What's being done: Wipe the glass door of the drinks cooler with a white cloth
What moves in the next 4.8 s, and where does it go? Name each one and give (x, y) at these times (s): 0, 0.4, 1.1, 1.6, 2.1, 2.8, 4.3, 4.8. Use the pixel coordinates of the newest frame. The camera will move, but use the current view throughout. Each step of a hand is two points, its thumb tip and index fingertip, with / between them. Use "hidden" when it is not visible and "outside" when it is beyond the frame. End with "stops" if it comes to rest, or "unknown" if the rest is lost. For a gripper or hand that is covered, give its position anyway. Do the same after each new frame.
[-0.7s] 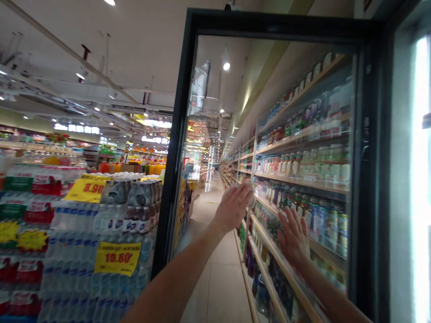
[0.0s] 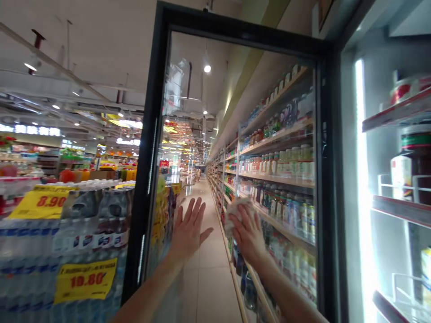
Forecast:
white cloth: (238, 215) (228, 236) (267, 189) (265, 218) (292, 238) (244, 245) (288, 218) (270, 248)
left hand: (211, 225)/(205, 203) (212, 226)/(205, 203) (211, 225)/(205, 202) (204, 239)/(200, 214) (197, 246)/(196, 223) (191, 260)/(193, 234) (191, 261)/(190, 241) (193, 259)/(191, 237)
right hand: (242, 228)/(236, 215) (237, 244)/(229, 232) (265, 195)/(260, 185) (258, 225)/(253, 212) (274, 242)/(275, 226) (253, 256)/(243, 242) (272, 229)/(272, 217) (269, 261)/(266, 244)

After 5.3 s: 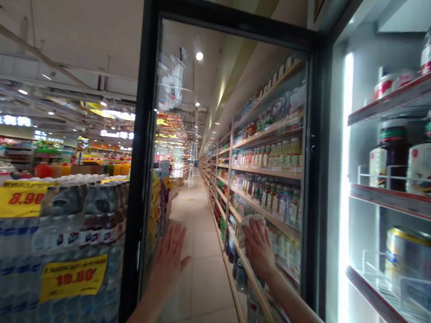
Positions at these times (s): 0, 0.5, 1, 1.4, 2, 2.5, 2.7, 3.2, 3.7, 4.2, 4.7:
white cloth: (253, 229) (280, 216) (284, 197) (279, 195) (275, 182) (257, 174) (277, 173) (264, 166) (284, 162) (228, 156) (185, 214)
left hand: (186, 249)/(184, 230) (202, 241)/(203, 220) stops
right hand: (255, 236)/(249, 222) (272, 224)/(270, 210) (267, 208)/(268, 194) (268, 207)/(267, 194) (265, 194)/(264, 181) (255, 188)/(251, 176) (260, 186)/(255, 174) (250, 180)/(247, 168) (267, 169)/(268, 156) (225, 173)/(219, 162) (190, 229)/(178, 219)

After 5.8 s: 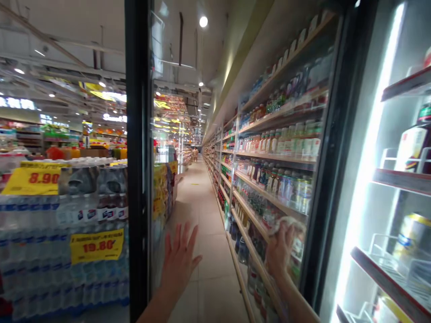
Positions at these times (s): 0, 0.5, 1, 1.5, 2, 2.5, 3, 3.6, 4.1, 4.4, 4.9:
white cloth: (286, 228) (265, 228) (243, 231) (232, 230) (256, 228) (296, 219) (281, 214) (261, 219) (293, 208) (244, 222) (242, 203)
right hand: (266, 238)/(273, 223) (255, 241)/(256, 225) (248, 242)/(241, 228) (240, 240)/(229, 228) (255, 236)/(250, 223) (276, 227)/(280, 212) (267, 225)/(270, 211) (257, 226)/(252, 214) (271, 219)/(276, 205) (244, 229)/(236, 217) (234, 219)/(228, 207)

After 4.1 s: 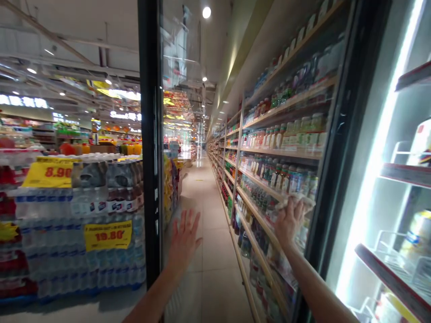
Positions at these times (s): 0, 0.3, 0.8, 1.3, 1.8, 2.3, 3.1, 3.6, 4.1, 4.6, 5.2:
white cloth: (295, 204) (245, 217) (244, 198) (211, 221) (199, 212) (201, 226) (206, 210) (221, 188) (259, 168) (269, 156) (197, 141)
left hand: (201, 236)/(199, 215) (203, 237)/(199, 215) (201, 237)/(198, 216) (218, 244)/(217, 224) (208, 238)/(212, 222) (200, 235)/(203, 228) (205, 217)/(213, 206) (223, 196)/(232, 187) (259, 182)/(269, 169) (271, 165)/(278, 152) (212, 156)/(213, 141)
right hand: (273, 215)/(278, 200) (245, 224)/(237, 212) (235, 214)/(230, 202) (219, 235)/(211, 228) (243, 219)/(238, 206) (241, 217)/(236, 205) (246, 216)/(237, 207) (248, 217)/(238, 207) (253, 207)/(250, 194) (273, 190)/(283, 175) (271, 190)/(279, 175)

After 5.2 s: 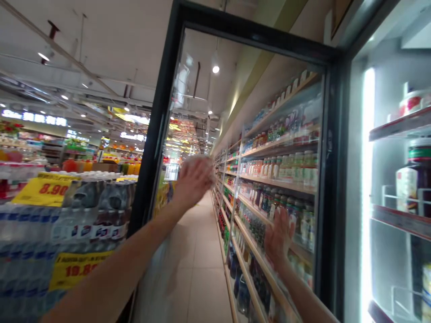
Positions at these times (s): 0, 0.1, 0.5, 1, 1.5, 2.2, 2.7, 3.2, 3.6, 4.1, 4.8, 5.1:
white cloth: (199, 170) (176, 167) (188, 163) (220, 162) (258, 193) (189, 202) (198, 244) (230, 200) (228, 185) (223, 172) (240, 188) (247, 192)
left hand: (212, 185)/(214, 171) (197, 182)/(196, 167) (207, 180)/(207, 165) (233, 175)/(235, 161) (258, 198)/(266, 187) (195, 223)/(204, 211) (194, 252)/(207, 245) (230, 211)/(240, 200) (231, 200)/(241, 188) (236, 194)/(241, 179) (242, 199)/(249, 186) (244, 198)/(252, 187)
right hand: (269, 224)/(277, 210) (269, 224)/(277, 210) (269, 224)/(276, 209) (270, 225)/(277, 210) (270, 225)/(278, 210) (269, 225)/(277, 210) (270, 225)/(277, 210) (269, 225)/(277, 210) (270, 225)/(277, 210) (270, 224)/(278, 210) (264, 206)/(269, 190) (265, 208)/(270, 191)

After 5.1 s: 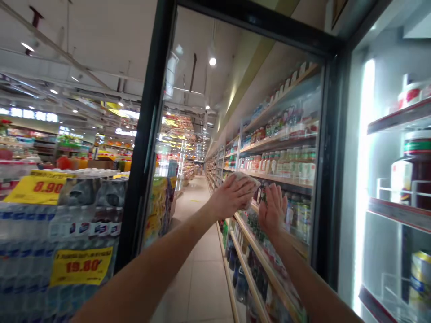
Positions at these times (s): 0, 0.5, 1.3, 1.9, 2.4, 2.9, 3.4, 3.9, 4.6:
white cloth: (244, 188) (212, 191) (197, 176) (221, 174) (223, 186) (207, 173) (223, 189) (290, 183) (272, 221)
left hand: (241, 193)/(249, 182) (211, 199)/(221, 187) (208, 196)/(211, 181) (227, 187)/(234, 173) (223, 194)/(232, 181) (219, 197)/(225, 182) (222, 210)/(221, 186) (212, 210)/(211, 187) (212, 215)/(212, 192)
right hand: (262, 202)/(267, 186) (260, 202)/(265, 186) (260, 203)/(265, 188) (261, 202)/(264, 187) (260, 202)/(264, 187) (261, 202)/(264, 187) (220, 200)/(218, 182) (275, 187)/(279, 175) (261, 231)/(262, 214)

